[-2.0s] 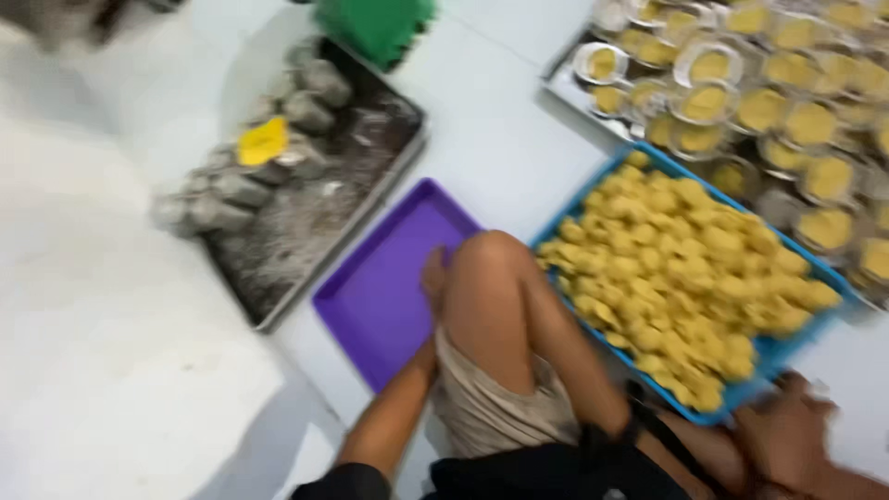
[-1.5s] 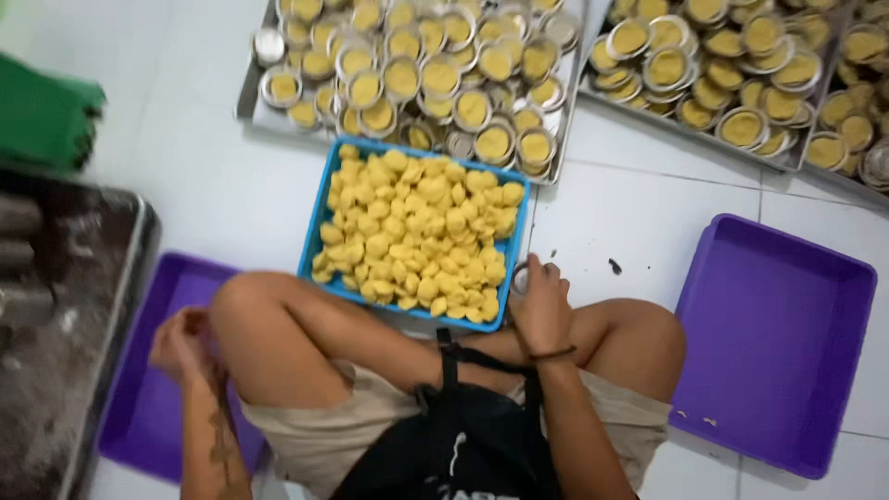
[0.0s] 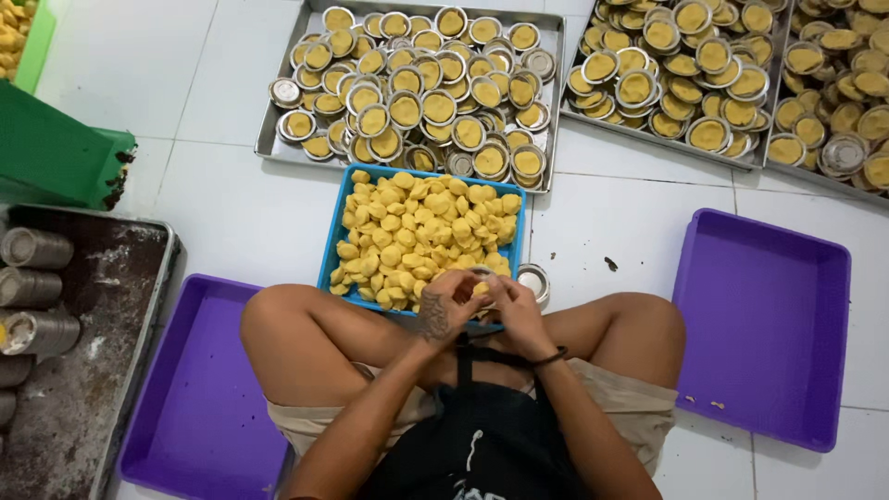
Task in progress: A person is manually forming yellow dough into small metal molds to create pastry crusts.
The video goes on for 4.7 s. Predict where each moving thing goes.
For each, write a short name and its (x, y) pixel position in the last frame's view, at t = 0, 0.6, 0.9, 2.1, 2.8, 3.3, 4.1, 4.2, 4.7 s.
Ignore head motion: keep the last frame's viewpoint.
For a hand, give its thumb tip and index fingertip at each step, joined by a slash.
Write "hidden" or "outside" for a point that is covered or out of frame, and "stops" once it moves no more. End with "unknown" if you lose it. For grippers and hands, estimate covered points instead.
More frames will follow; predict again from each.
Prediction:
small round metal mold: (482, 285) (456, 265) (374, 53) hidden hidden hidden hidden hidden hidden
small round metal mold: hidden hidden hidden (533, 286) (494, 285) (489, 292) hidden hidden hidden
yellow dough piece: (479, 289) (457, 267) (374, 53) hidden hidden hidden hidden hidden hidden
yellow dough piece: hidden hidden hidden (441, 271) (493, 285) (488, 294) hidden hidden hidden
left hand: (493, 293)/(481, 275) (443, 262)/(438, 254) (440, 244)/(437, 224) (454, 270)/(444, 262) (496, 293)/(474, 265) (486, 286)/(487, 284) (473, 294)/(475, 276) (473, 285)/(466, 262) (463, 295)/(460, 280)
right hand: (484, 273)/(479, 289) (512, 282)/(512, 266) (524, 309)/(525, 276) (538, 280)/(545, 275) (499, 277)/(501, 286) (488, 281)/(487, 285) (522, 309)/(528, 285) (523, 307)/(530, 287) (521, 293)/(547, 276)

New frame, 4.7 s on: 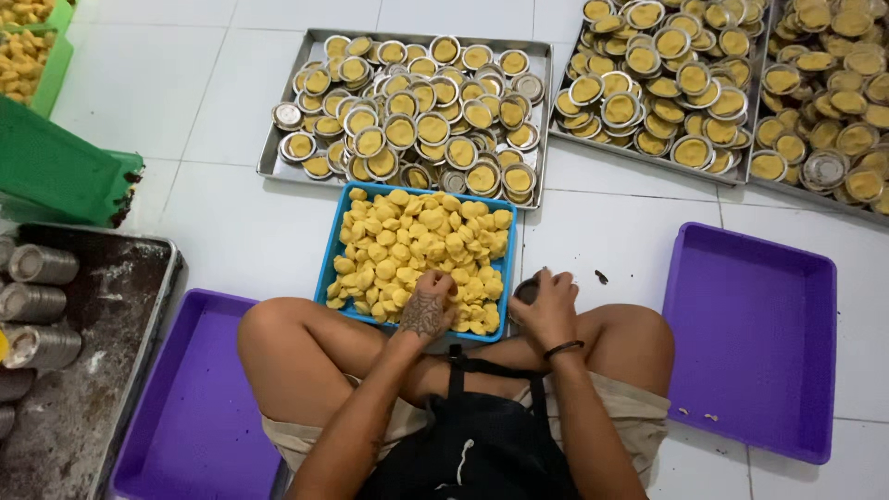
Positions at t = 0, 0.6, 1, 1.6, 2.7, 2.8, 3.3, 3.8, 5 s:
small round metal mold: (528, 292) (476, 298) (475, 296) (474, 297) (354, 70) (353, 72) (383, 110) (419, 241) (437, 355)
yellow dough piece: hidden (471, 292) (475, 294) (474, 297) (354, 70) (353, 72) (383, 110) (419, 241) (437, 354)
left hand: (456, 302)/(452, 287) (473, 294)/(468, 285) (469, 279)/(465, 293) (470, 286)/(464, 294) (357, 70)/(334, 69) (364, 71)/(336, 66) (381, 107)/(382, 113) (415, 251)/(409, 211) (437, 363)/(433, 317)
right hand: (512, 300)/(538, 284) (473, 288)/(473, 301) stops

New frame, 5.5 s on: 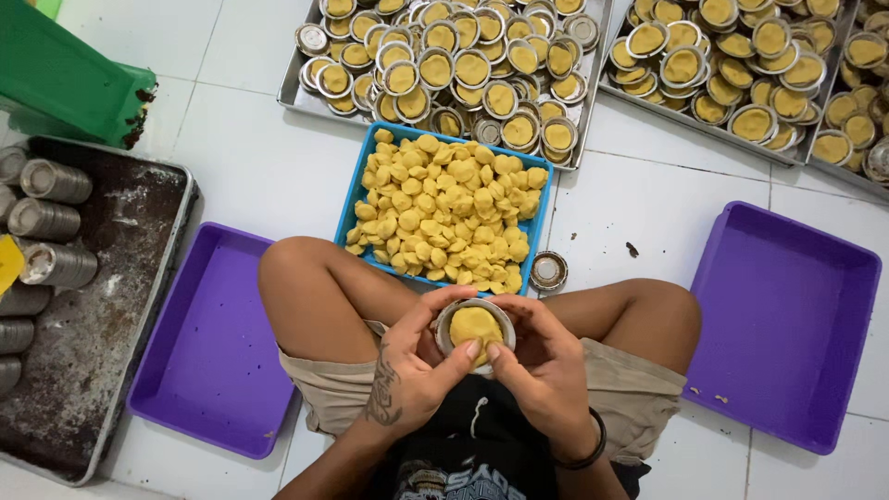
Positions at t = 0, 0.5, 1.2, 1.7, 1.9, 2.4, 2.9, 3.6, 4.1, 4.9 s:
small round metal mold: (475, 333) (473, 333) (463, 324) (460, 322) (462, 320) (467, 322) (466, 323) (472, 328) stops
yellow dough piece: (475, 331) (473, 330) (461, 321) (460, 319) (460, 318) (467, 320) (466, 320) (472, 326) stops
left hand: (477, 342)/(474, 295) (476, 343)/(473, 295) (471, 335)/(461, 289) (461, 327)/(458, 288) (463, 328)/(458, 289) (467, 328)/(467, 291) stops
right hand: (488, 344)/(490, 303) (487, 344)/(489, 304) (487, 333)/(490, 322) (484, 333)/(487, 328) (475, 336)/(485, 325) (488, 328)/(489, 327) (513, 324)/(506, 326) (524, 305)/(609, 251) (517, 318)/(501, 290) (485, 327)/(483, 304)

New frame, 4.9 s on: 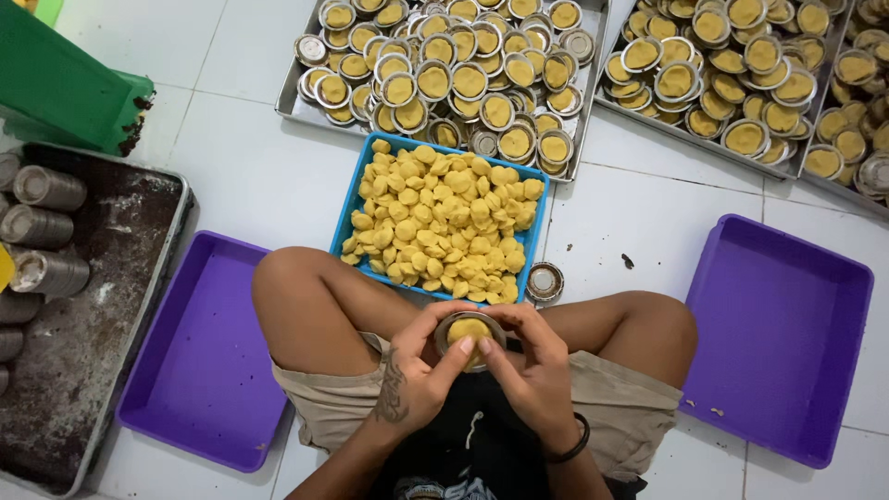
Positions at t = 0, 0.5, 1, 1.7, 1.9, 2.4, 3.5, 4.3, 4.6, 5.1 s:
small round metal mold: (469, 340) (470, 336) (470, 336) (471, 336) (472, 336) (465, 316) (469, 313) (476, 307) (495, 83) hidden
yellow dough piece: (469, 336) (469, 332) (470, 333) (471, 333) (472, 334) (465, 316) (469, 313) (476, 307) (495, 83) hidden
left hand: (469, 339)/(475, 310) (472, 335)/(473, 306) (469, 331)/(471, 304) (470, 332)/(474, 308) (470, 331)/(472, 306) (463, 311)/(459, 294) (471, 306)/(474, 283) (483, 296)/(473, 290) (477, 226)/(465, 197) (461, 261)/(451, 245)
right hand: (482, 337)/(481, 314) (482, 335)/(480, 310) (480, 336)/(478, 307) (481, 335)/(481, 311) (483, 335)/(481, 309) (473, 318)/(470, 289) (493, 290)/(493, 288) (515, 295)/(531, 269) (525, 291)/(529, 273) (531, 302)/(537, 267)

